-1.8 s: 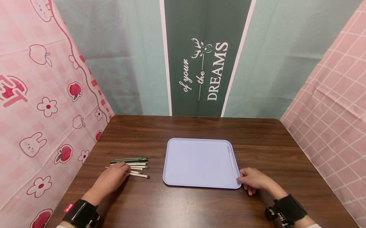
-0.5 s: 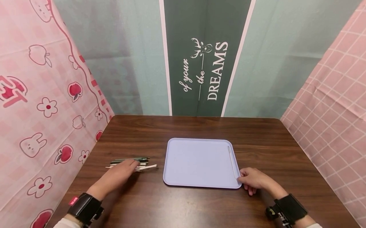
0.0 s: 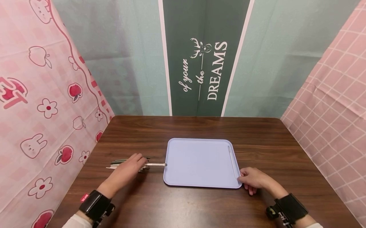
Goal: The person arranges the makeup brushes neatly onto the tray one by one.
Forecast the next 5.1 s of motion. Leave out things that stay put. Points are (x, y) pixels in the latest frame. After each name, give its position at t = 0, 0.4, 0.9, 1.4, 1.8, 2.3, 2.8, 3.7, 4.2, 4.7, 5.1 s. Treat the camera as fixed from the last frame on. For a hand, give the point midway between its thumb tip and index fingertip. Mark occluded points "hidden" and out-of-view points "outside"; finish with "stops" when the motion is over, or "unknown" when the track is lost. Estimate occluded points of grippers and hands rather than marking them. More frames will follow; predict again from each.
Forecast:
white makeup brush with round tip: (148, 165) (158, 161) (168, 159) (179, 158) (188, 161) (197, 161) (209, 161) (222, 162) (224, 163) stops
left hand: (145, 166) (156, 163) (168, 164) (180, 163) (189, 163) (199, 162) (211, 164) (226, 165) (227, 165) stops

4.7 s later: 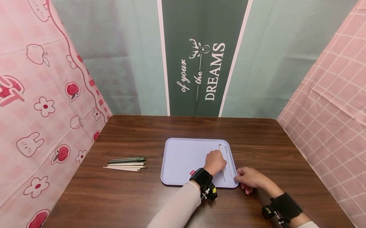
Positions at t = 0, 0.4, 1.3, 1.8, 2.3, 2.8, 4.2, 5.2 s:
left hand: (226, 165) (227, 166) (227, 165) (227, 164) (226, 163) (227, 163) (198, 166) (154, 168)

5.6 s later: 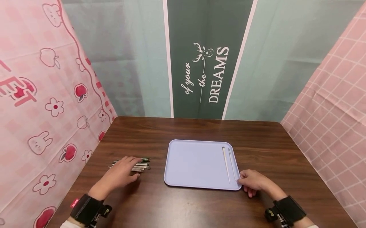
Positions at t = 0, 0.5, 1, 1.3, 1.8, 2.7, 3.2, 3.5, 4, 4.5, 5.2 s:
white makeup brush with flat tip: (132, 170) (132, 170) (132, 170) (132, 170) (130, 170) (130, 172) (130, 173) (133, 171) (144, 169) (153, 171) (169, 167)
left hand: (142, 169) (132, 174) (130, 175) (131, 174) (131, 174) (131, 174) (133, 175) (136, 174) (146, 169) (157, 168) (172, 164)

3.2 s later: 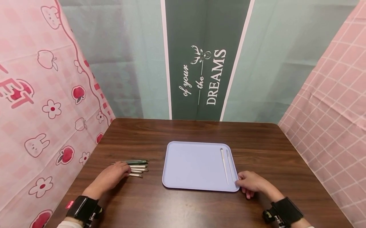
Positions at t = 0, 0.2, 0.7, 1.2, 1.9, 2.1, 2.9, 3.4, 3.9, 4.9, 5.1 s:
white makeup brush with flat tip: (128, 174) (130, 173) (141, 170) (150, 172) (166, 169) (169, 168) (184, 166) (194, 165) (202, 165) (212, 165) (214, 165)
left hand: (131, 177) (134, 176) (144, 171) (155, 169) (170, 165) (173, 164) (187, 163) (197, 162) (205, 163) (216, 163) (218, 162)

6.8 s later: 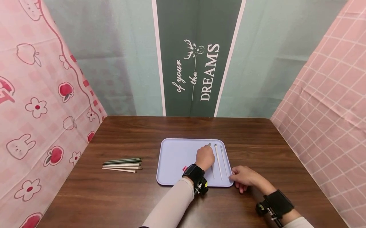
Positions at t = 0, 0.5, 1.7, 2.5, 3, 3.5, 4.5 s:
left hand: (215, 157) (215, 157) (214, 154) (200, 157) (189, 160) (177, 162) (152, 166)

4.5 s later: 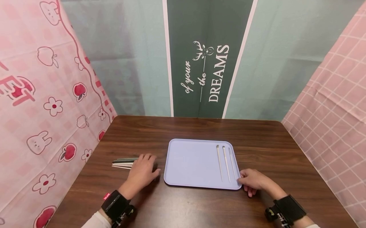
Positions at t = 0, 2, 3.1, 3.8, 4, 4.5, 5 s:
white makeup brush with small dark tip: (126, 168) (126, 168) (131, 171) stops
left hand: (159, 165) (134, 174) (133, 174) (131, 172) (131, 172) (132, 175) (135, 173)

